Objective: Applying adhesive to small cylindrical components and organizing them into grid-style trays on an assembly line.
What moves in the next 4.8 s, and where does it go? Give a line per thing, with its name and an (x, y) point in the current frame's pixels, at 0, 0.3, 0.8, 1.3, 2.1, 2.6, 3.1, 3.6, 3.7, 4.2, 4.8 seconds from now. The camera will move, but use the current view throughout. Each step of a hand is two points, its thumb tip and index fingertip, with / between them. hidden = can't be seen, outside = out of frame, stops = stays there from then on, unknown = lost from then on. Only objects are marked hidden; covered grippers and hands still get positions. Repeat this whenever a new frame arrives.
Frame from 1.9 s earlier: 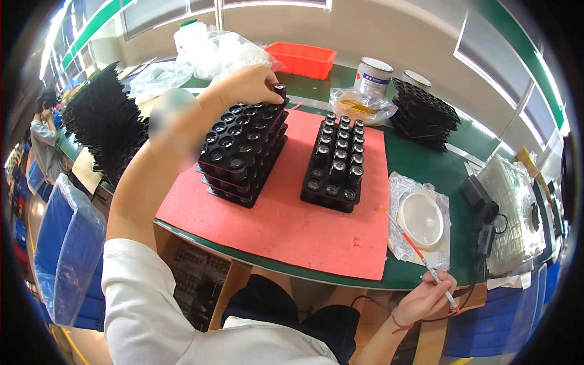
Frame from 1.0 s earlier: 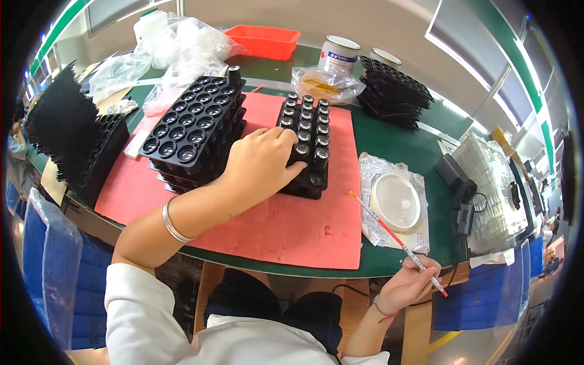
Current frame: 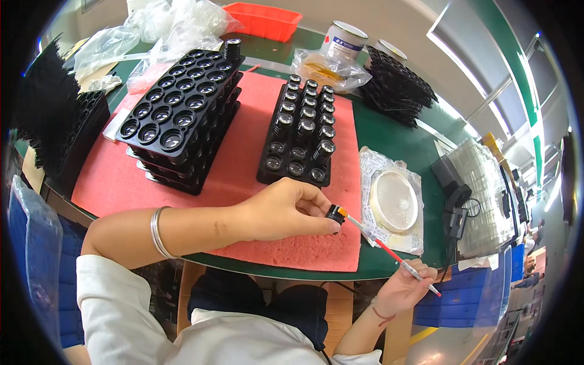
thin red and silver glue brush: (391, 253) (391, 253) (400, 250) (398, 246) (397, 246) (400, 249) (436, 264) (429, 267) (428, 267) (410, 263) (401, 260)
black cylinder with silver top: (335, 214) (335, 212) (334, 217) (207, 37) (215, 48) stops
black cylinder with silver top: (283, 125) (283, 125) (283, 125) (283, 125) (283, 125) (283, 125) (270, 122) (316, 234) (319, 236) (334, 211) (337, 209)
left hand: (337, 230)/(330, 220) (334, 224)/(334, 217) (325, 232)/(330, 203) (203, 43)/(205, 32) (210, 54)/(212, 43) (264, 93)/(254, 68) (278, 131)/(268, 116) (310, 232)/(333, 223) (311, 238)/(335, 227) (337, 225)/(331, 216) (337, 224)/(334, 215)
right hand: (436, 278)/(421, 275) (435, 279)/(421, 275) (439, 276)/(424, 273) (438, 273)/(421, 273) (434, 274)/(420, 270) (434, 278)/(419, 270) (455, 299)/(444, 287) (444, 288)/(435, 279) (444, 288)/(434, 281) (456, 291)/(441, 286) (444, 288)/(428, 283)

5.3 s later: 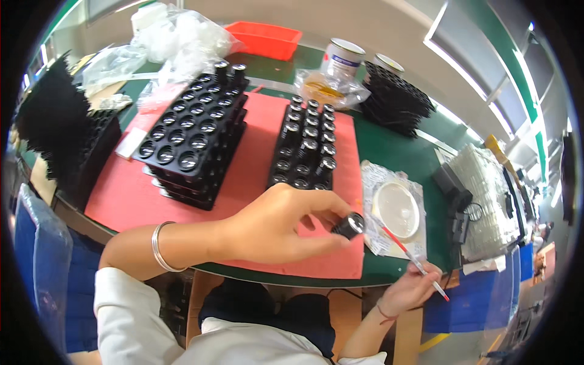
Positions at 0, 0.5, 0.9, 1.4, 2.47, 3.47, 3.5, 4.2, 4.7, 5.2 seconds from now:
thin red and silver glue brush: (407, 253) (409, 247) (409, 250) (406, 250) (415, 258) (417, 265) (412, 266) (402, 264) (405, 263) (416, 247)
black cylinder with silver top: (349, 226) (197, 50) (203, 70) stops
black cylinder with silver top: (308, 150) (308, 150) (308, 150) (308, 150) (335, 179) (338, 227) (338, 226) (339, 227) (340, 226) (264, 70)
left hand: (338, 242)/(345, 217) (201, 60)/(194, 53) (203, 75)/(197, 73) (205, 75)/(194, 73) (319, 184)/(325, 169) (334, 239)/(329, 227) (337, 239)/(330, 229) (338, 235)/(335, 232) (336, 233)/(339, 228) (254, 97)/(251, 70)
right hand: (440, 276)/(425, 271) (441, 271)/(425, 268) (440, 272)/(423, 270) (437, 272)/(422, 267) (442, 282)/(429, 277) (459, 286)/(443, 285) (456, 287)/(440, 286) (448, 288)/(429, 287) (444, 285)/(429, 282) (446, 272)/(432, 269)

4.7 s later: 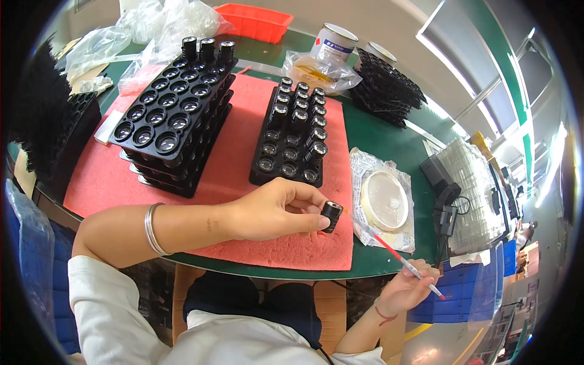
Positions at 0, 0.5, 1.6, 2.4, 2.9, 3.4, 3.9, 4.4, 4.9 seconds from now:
thin red and silver glue brush: (395, 254) (406, 238) (400, 240) (400, 241) (412, 241) (422, 259) (414, 256) (395, 261) (393, 262)
black cylinder with silver top: (330, 216) (259, 46) (224, 61) (219, 60) stops
black cylinder with silver top: (317, 152) (317, 152) (317, 152) (317, 152) (326, 162) (322, 222) (326, 222) stops
left hand: (327, 224)/(329, 219) (243, 73)/(241, 44) (215, 69)/(210, 58) (309, 217)/(324, 174) (323, 200)/(334, 166) (319, 234)/(328, 210) (325, 239)/(326, 216) (327, 236)/(330, 217) (326, 235)/(336, 215)
right hand: (435, 277)/(419, 274) (436, 263)/(421, 261) (434, 263)/(418, 263) (430, 266)/(418, 261) (441, 271)/(427, 264) (441, 281)/(431, 275) (450, 279)/(433, 276) (441, 287)/(424, 282) (438, 287)/(422, 283)

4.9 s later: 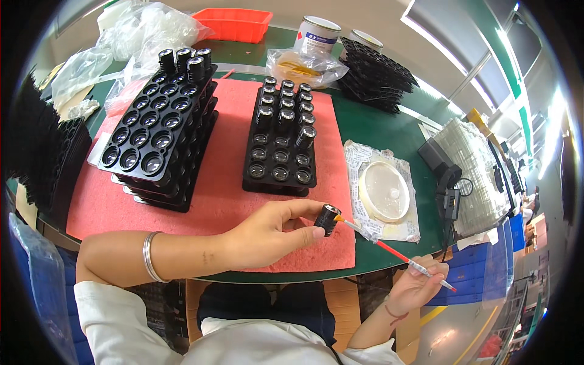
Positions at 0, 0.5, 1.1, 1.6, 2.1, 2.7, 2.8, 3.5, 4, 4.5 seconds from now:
thin red and silver glue brush: (398, 255) (407, 227) (406, 229) (404, 229) (406, 229) (422, 235) (428, 242) (422, 250) (403, 257) (410, 257)
black cylinder with silver top: (327, 220) (340, 237) (176, 68) stops
black cylinder with silver top: (306, 137) (306, 137) (306, 137) (306, 137) (306, 137) (335, 183) (331, 214) stops
left hand: (325, 236)/(334, 214) (316, 263)/(333, 208) (174, 75)/(165, 69) (168, 78)/(156, 72) (311, 192)/(320, 150) (330, 204)/(329, 185) (327, 230)/(325, 204) (325, 232)/(325, 215) (330, 234)/(330, 219) (329, 230)/(336, 219)
right hand: (445, 276)/(429, 273) (441, 254)/(426, 250) (441, 250)/(425, 251) (440, 251)/(423, 251) (437, 254)/(425, 250) (448, 265)/(435, 258) (451, 271)/(439, 263) (460, 274)/(441, 270) (452, 280)/(435, 278) (450, 277)/(432, 276)

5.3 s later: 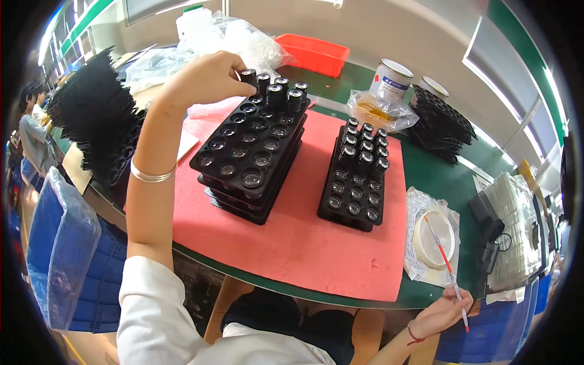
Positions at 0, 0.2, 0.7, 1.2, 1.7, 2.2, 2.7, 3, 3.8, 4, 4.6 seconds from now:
thin red and silver glue brush: (450, 271) (450, 272) (448, 273) (446, 273) (449, 274) (458, 297) (455, 284) (436, 291) (435, 291) (443, 280) (443, 276)
black cylinder with silver top: (248, 78) (253, 90) stops
black cylinder with silver top: (347, 155) (347, 155) (347, 155) (347, 155) (343, 144) (379, 235) (381, 246) (384, 245) (384, 245) (395, 262) (281, 103)
left hand: (251, 90)/(240, 76) (254, 98)/(243, 85) (257, 74)/(242, 66) (355, 202)/(353, 158) (350, 190)/(351, 149) (369, 252)/(367, 237) (378, 259)/(381, 240) (381, 259)/(383, 241) (382, 254)/(389, 240) (382, 277)/(396, 250) (277, 111)/(269, 94)
right hand: (471, 299)/(459, 295) (470, 300)/(459, 296) (468, 300)/(457, 296) (466, 303)/(454, 296) (469, 307)/(459, 299) (470, 319)/(462, 314) (482, 307)/(470, 304) (474, 317)/(460, 313) (468, 314)/(455, 310) (469, 307)/(455, 303) (468, 301)/(454, 300)

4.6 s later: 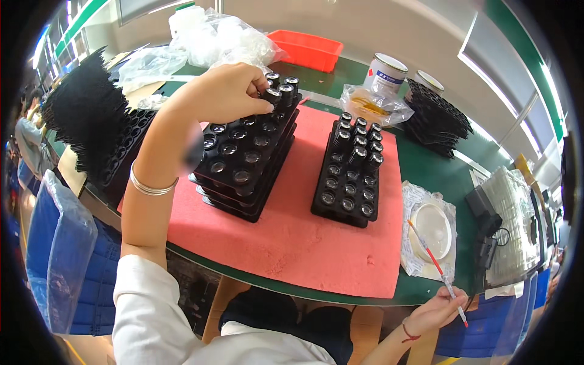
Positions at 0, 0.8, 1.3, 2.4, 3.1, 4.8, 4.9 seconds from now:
thin red and silver glue brush: (441, 272) (440, 273) (438, 272) (463, 285) (455, 274) (457, 282) (448, 285)
black cylinder with silver top: (359, 156) (359, 156) (359, 156) (379, 182) hidden (372, 257) (375, 250)
left hand: (267, 107)/(259, 90) (270, 113)/(260, 99) (354, 212)/(365, 194) (354, 219)/(368, 188) (389, 219)/(397, 203) (363, 271)/(364, 251) (370, 264)/(366, 246)
right hand: (467, 296)/(453, 296) (464, 296)/(453, 295) (465, 298)/(449, 297) (477, 312)/(468, 304) (464, 302)/(458, 293) (483, 311)/(470, 307) (477, 313)/(466, 309)

